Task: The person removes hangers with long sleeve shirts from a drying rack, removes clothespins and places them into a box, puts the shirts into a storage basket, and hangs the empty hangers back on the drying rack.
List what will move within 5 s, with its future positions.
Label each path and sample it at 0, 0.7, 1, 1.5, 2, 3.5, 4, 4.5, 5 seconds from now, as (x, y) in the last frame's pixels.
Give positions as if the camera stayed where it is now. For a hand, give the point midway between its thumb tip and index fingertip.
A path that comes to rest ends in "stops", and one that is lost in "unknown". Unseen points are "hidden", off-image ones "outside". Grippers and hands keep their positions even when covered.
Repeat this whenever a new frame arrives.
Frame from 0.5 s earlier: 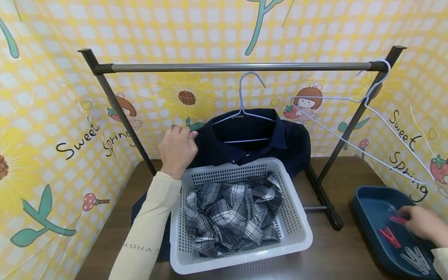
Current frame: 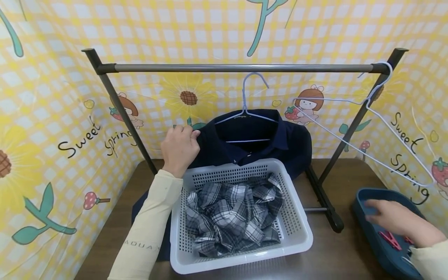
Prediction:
navy long sleeve shirt: (246, 145) (241, 149) (243, 149) (244, 148) (236, 145) (235, 145) (238, 145) (236, 145) (240, 144)
light blue wire hanger: (245, 124) (240, 129) (243, 129) (243, 126) (227, 119) (231, 131) (233, 131) (236, 131) (240, 129)
left hand: (187, 133) (180, 133) (183, 133) (189, 132) (204, 130) (211, 127) (213, 132) (211, 127) (215, 126)

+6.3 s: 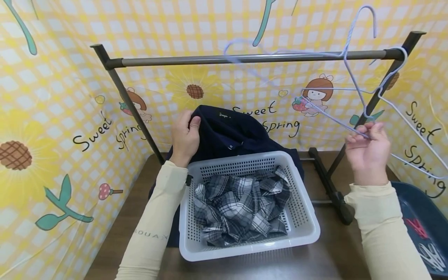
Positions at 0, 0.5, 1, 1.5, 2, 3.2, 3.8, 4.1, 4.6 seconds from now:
light blue wire hanger: (326, 78) (382, 88) (406, 114) (374, 121) stops
left hand: (192, 117) (198, 118) (200, 119) (201, 120) (203, 118) (204, 117) (200, 125) (206, 120) unknown
right hand: (366, 125) (337, 141) (337, 142) (323, 146) (287, 148) (262, 128) (265, 128) (255, 125) unknown

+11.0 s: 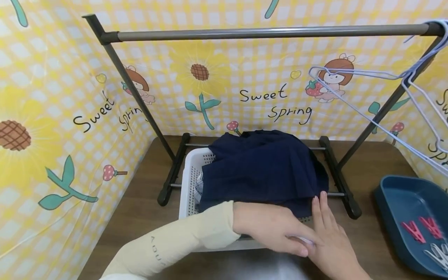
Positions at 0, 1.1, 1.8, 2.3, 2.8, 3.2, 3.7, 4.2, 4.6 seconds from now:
left hand: (304, 232) (258, 208) (234, 202) (192, 205) (191, 209) stops
right hand: (295, 217) (290, 215) (290, 215) (290, 214) (311, 198) (315, 165) (297, 146) (335, 121) (325, 117)

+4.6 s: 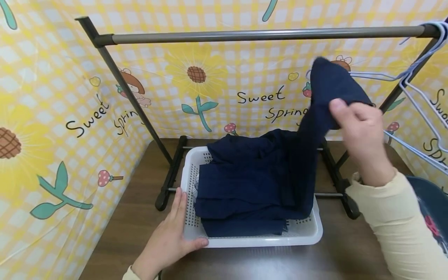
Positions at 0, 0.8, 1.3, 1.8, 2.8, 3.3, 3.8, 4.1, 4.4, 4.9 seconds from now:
navy long sleeve shirt: (265, 175) (242, 174) (245, 179) (247, 178) (245, 183) (245, 183) (248, 184) stops
right hand: (324, 119) (243, 180) (242, 195) (219, 181) (236, 195) (245, 188) (273, 139) (263, 131) (261, 137) (262, 140)

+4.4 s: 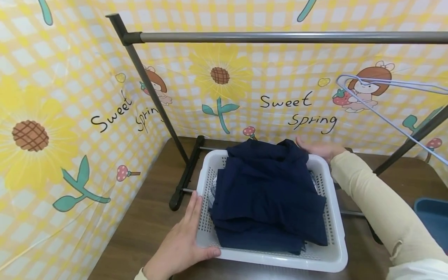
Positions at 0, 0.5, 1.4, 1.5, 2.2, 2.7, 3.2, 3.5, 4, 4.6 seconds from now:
navy long sleeve shirt: (267, 196) (268, 195) (273, 187) (273, 186) (270, 197) (270, 198) (268, 200) (267, 201) (263, 204) (267, 209)
right hand: (283, 143) (284, 147) (290, 116) (293, 116) (308, 207) (292, 209) (259, 161) (246, 188) (243, 205) (236, 178)

